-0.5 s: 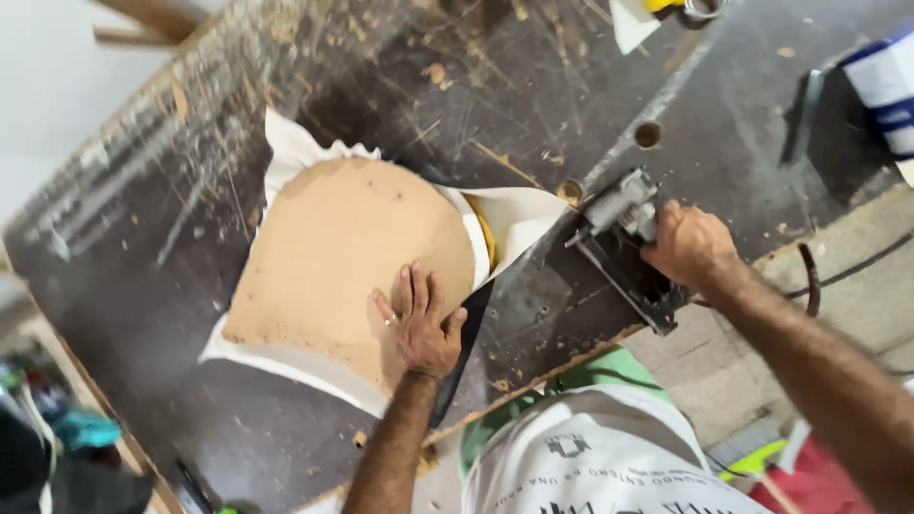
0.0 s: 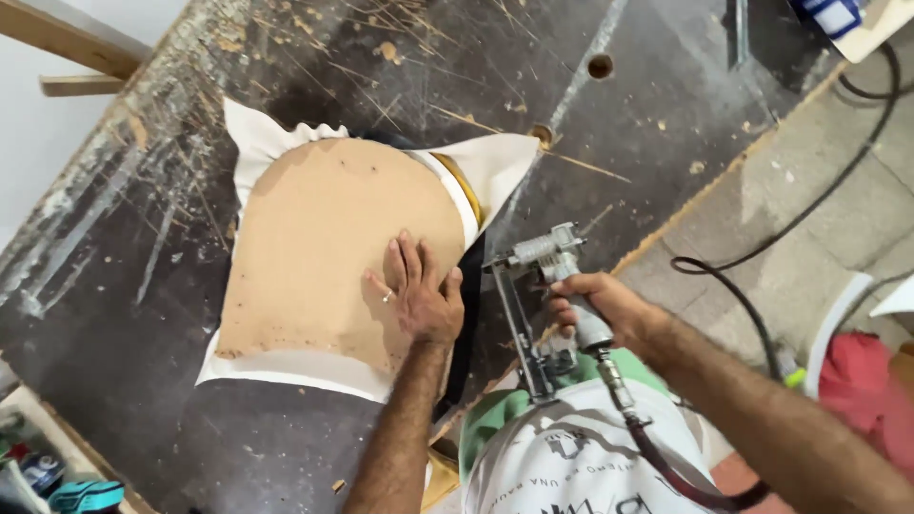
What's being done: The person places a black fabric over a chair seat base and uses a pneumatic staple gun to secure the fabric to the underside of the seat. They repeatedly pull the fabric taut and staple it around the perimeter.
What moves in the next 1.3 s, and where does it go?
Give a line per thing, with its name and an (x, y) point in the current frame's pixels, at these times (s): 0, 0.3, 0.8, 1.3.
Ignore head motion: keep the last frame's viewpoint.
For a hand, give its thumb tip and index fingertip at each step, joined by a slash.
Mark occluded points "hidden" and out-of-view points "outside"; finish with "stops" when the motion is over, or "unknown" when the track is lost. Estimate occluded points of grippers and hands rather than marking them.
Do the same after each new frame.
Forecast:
pneumatic staple gun: (553, 293) (526, 305) (525, 322) (516, 346)
right hand: (556, 287)/(553, 291) (524, 299)/(525, 301) (518, 318)/(513, 318) (512, 341)/(505, 340)

